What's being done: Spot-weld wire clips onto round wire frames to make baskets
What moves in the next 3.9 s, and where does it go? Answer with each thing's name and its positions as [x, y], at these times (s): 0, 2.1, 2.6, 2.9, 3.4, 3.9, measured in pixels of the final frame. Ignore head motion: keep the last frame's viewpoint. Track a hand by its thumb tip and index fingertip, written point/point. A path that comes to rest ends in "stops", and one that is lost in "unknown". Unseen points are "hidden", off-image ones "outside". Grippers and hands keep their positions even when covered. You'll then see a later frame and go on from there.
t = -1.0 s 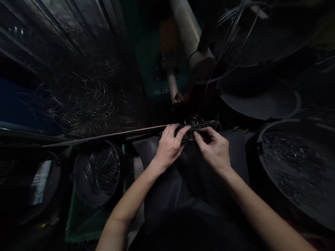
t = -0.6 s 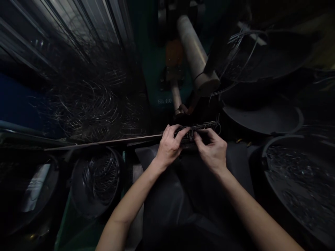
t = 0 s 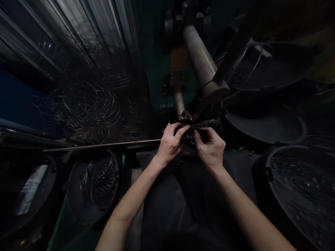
oval wire basket frame: [196, 130] [195, 160] [196, 158] [193, 147] [191, 142] [194, 136]
left hand: [180, 138]/[188, 126] [179, 169]/[172, 146] [177, 165]/[179, 146] [177, 160]/[181, 141] [176, 148]/[186, 135] [178, 146]/[187, 131]

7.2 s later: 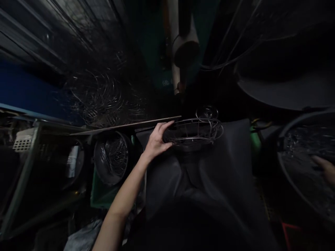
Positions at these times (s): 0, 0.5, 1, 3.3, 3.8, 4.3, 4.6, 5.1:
oval wire basket frame: [193, 132] [198, 126] [200, 119] [198, 112] [204, 140] [204, 140] [197, 125] [196, 115]
small wire clip: hidden hidden hidden hidden hidden [232, 147] [203, 128] [195, 120]
left hand: [176, 140]/[172, 121] [178, 136]/[188, 117] [183, 127]/[192, 113] [185, 119]/[180, 96] [191, 150]/[189, 124] [186, 147]/[185, 126] [188, 135]/[190, 119] [186, 127]/[188, 111]

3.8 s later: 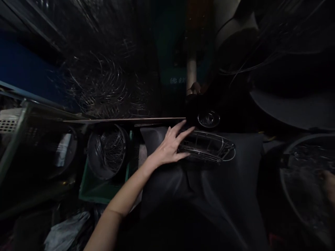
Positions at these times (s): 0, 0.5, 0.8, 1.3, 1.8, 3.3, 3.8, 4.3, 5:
oval wire basket frame: [206, 146] [206, 146] [202, 130] [203, 119] [204, 111] [209, 141] [203, 138] [202, 133] [203, 122]
small wire clip: hidden [234, 156] [208, 134] [200, 124] [202, 117] hidden hidden hidden hidden
small wire clip: hidden hidden hidden hidden hidden hidden hidden [222, 141] [205, 126]
left hand: [191, 153]/[193, 127] [186, 149]/[189, 128] [190, 138]/[196, 123] [190, 130]/[195, 114] [192, 121]/[198, 106] [196, 149]/[197, 122] [182, 144]/[184, 124] [191, 139]/[200, 124] [195, 131]/[201, 116]

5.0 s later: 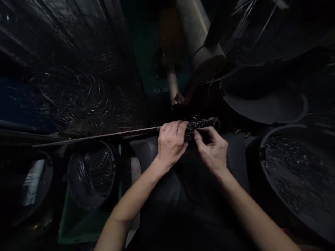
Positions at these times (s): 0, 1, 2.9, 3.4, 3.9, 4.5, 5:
oval wire basket frame: [191, 128] [186, 111] [198, 147] [185, 134] [189, 132] [179, 127] [184, 120]
small wire clip: [192, 132] [187, 114] hidden hidden hidden hidden hidden
small wire clip: hidden hidden hidden hidden [204, 134] [188, 124] [188, 120]
left hand: [184, 138]/[187, 123] [181, 119]/[182, 113] [179, 158]/[176, 134] [174, 145]/[180, 125] [177, 138]/[187, 124] [174, 132]/[184, 123] [177, 126]/[184, 117]
right hand: [194, 131]/[195, 133] [190, 117]/[190, 117] unknown

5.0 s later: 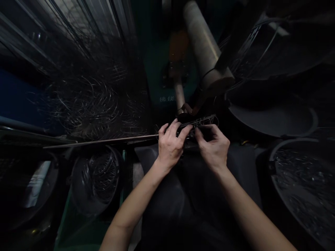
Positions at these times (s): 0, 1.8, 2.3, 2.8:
oval wire basket frame: [189, 128] [204, 156] [194, 155] [192, 139]
left hand: [182, 134]/[190, 125] [193, 159]/[197, 141] [178, 160]/[180, 140] [185, 144]/[186, 130]

